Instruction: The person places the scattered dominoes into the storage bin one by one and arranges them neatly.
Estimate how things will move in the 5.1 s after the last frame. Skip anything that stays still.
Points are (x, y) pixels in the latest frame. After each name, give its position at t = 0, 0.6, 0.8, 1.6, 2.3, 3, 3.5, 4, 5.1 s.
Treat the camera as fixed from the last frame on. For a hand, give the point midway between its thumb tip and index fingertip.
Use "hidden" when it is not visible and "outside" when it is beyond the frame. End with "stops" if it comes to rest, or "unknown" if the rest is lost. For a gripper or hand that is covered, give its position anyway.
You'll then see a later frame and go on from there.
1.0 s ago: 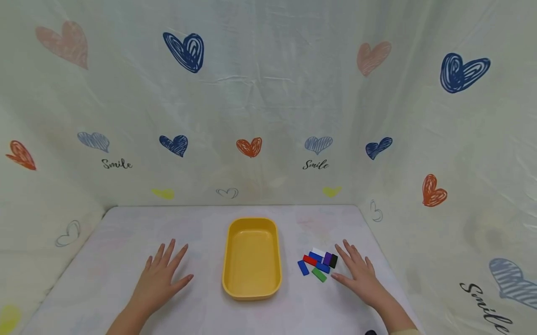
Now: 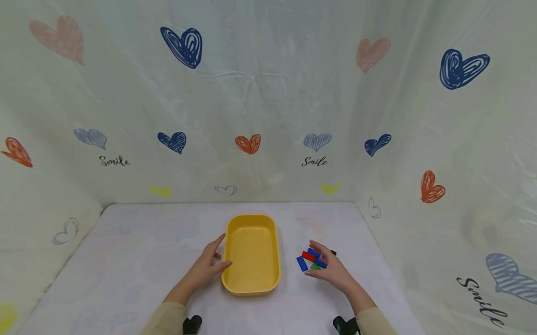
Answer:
blue domino: (302, 263) (302, 263) (302, 263) (302, 263) (301, 264) (301, 263) (293, 252) (277, 240) (243, 233)
right hand: (305, 257) (301, 258) (300, 259) (298, 266) (297, 268) (296, 267) (289, 256) (274, 245) (239, 235)

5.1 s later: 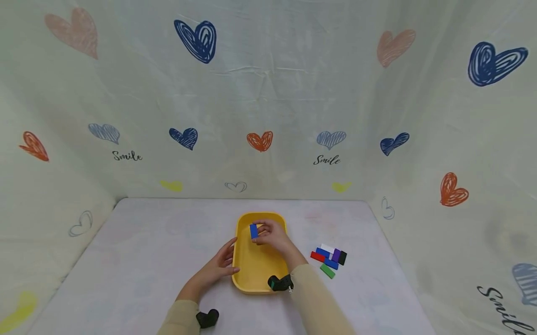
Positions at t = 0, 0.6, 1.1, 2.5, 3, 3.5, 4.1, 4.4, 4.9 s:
right hand: (250, 233) (246, 230) (246, 231) (245, 234) (245, 235) (246, 229) (259, 232) (271, 233) (298, 240)

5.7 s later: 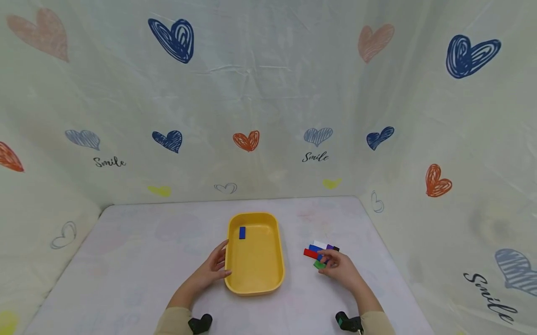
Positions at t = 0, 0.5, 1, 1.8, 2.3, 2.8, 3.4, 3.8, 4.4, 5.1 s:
green domino: (319, 265) (319, 265) (319, 265) (321, 269) (319, 268) (311, 257) (293, 247) (282, 245) (263, 239) (249, 231)
right hand: (317, 265) (318, 272) (319, 272) (318, 274) (316, 272) (308, 261) (290, 252) (278, 249) (260, 242) (246, 234)

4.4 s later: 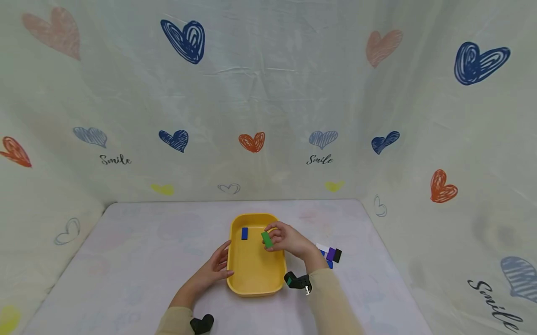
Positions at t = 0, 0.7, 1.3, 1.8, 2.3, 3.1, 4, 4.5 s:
green domino: (267, 240) (253, 232) (244, 228) (248, 226) (250, 229) (252, 230) stops
right hand: (264, 243) (250, 235) (240, 229) (245, 229) (247, 232) (248, 233) stops

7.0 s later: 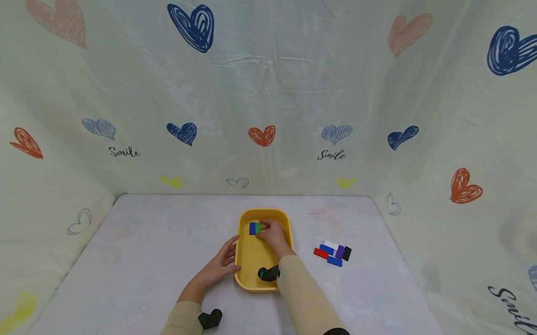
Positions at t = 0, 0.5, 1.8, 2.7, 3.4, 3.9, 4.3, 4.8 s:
red domino: (321, 253) (321, 253) hidden (321, 253) (321, 255) (320, 254) (317, 248) (313, 242)
right hand: (254, 231) (258, 224) (313, 247) (317, 256) (315, 257) (315, 257) (311, 251) (308, 245)

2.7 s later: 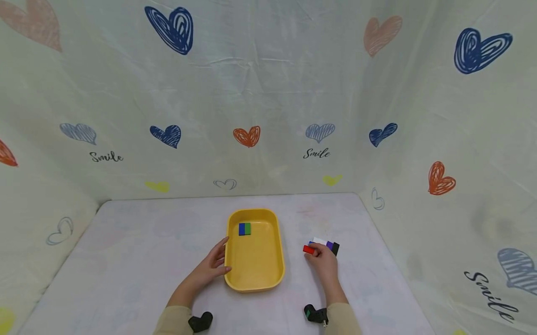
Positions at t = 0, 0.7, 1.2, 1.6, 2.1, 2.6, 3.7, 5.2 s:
red domino: (310, 250) (310, 252) (309, 251) (305, 246) (301, 240) (286, 235) (260, 229) (242, 229)
right hand: (306, 253) (304, 254) (304, 254) (300, 248) (296, 243) (280, 237) (255, 231) (239, 232)

